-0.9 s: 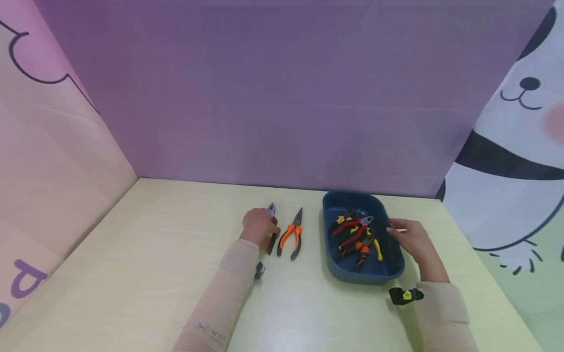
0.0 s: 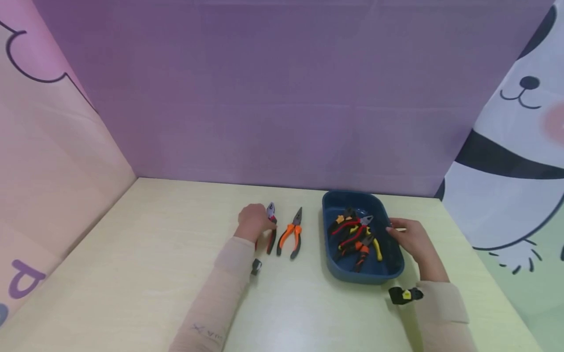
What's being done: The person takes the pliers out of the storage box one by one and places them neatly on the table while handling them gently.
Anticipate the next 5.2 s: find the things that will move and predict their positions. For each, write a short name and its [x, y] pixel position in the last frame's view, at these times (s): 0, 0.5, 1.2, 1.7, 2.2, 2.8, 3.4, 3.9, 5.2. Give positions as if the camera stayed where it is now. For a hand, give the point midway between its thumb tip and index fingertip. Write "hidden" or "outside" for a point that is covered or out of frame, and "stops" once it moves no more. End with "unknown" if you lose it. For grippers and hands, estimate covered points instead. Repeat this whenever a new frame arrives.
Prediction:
left hand: [271, 226] [280, 220] [298, 218] [313, 219] [326, 220] [344, 228] [351, 229] [355, 234] [356, 233]

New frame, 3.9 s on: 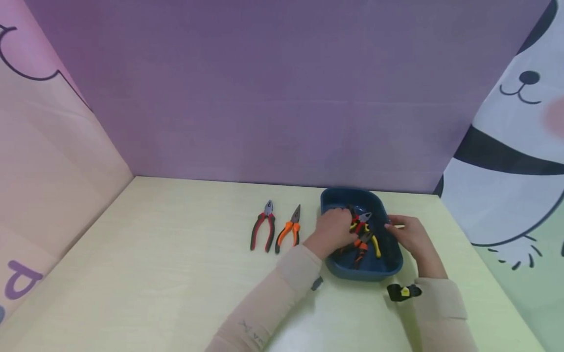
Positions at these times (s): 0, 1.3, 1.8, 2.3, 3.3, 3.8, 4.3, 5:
red and black combination pliers: [360, 221] [360, 223] [360, 222] [360, 222] [359, 221] [357, 219] [355, 216] [348, 211]

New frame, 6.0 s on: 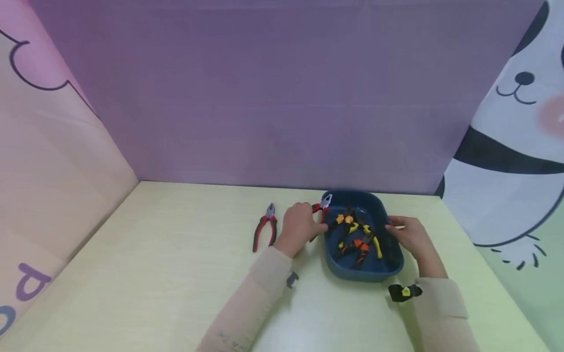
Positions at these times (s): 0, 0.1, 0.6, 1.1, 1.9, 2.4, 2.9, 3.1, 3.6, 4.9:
red and black combination pliers: [321, 209] [317, 209] [300, 209] [286, 208] [266, 207] [254, 209] [247, 211] [245, 212] [242, 215] [241, 218]
left hand: [320, 224] [317, 224] [299, 223] [288, 222] [266, 220] [256, 221] [250, 223] [247, 223] [244, 225] [242, 230]

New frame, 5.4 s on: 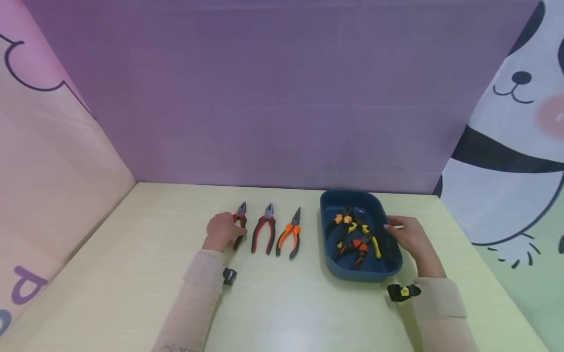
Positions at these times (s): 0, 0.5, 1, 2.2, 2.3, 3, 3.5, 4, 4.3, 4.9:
left hand: [241, 231] [241, 232] [240, 231] [268, 223] [272, 223] [301, 223] [322, 224] [337, 227] [345, 232] [355, 249]

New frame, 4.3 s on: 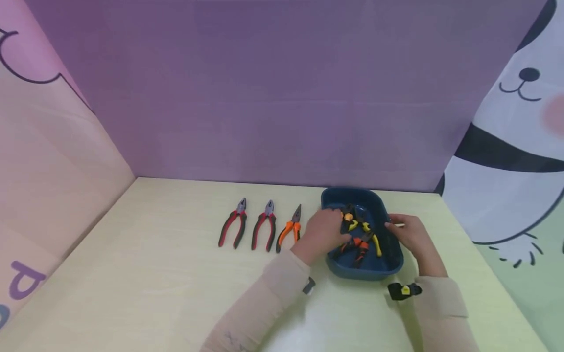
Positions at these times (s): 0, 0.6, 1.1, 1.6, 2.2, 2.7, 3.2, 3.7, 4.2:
left hand: [346, 230] [356, 247] [358, 250] [360, 254] [362, 255] [361, 254] [363, 259] [367, 257] [367, 256]

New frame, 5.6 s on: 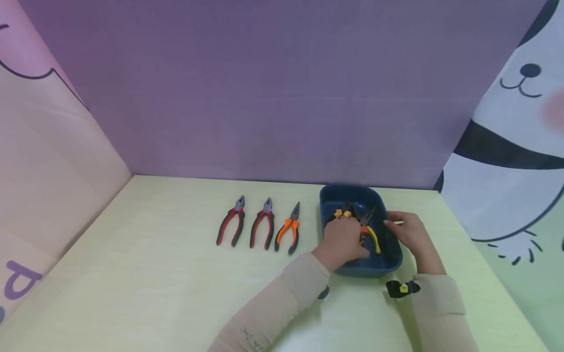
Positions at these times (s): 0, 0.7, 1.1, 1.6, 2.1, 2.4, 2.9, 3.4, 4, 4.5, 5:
black and orange striped needle-nose pliers: [363, 230] [362, 228] [355, 227] [341, 227] [325, 226] [315, 225] [298, 224] [281, 220] [268, 218] [254, 216] [243, 214]
left hand: [363, 248] [361, 247] [354, 247] [340, 245] [325, 245] [314, 243] [298, 240] [280, 239] [267, 232] [255, 230] [244, 225]

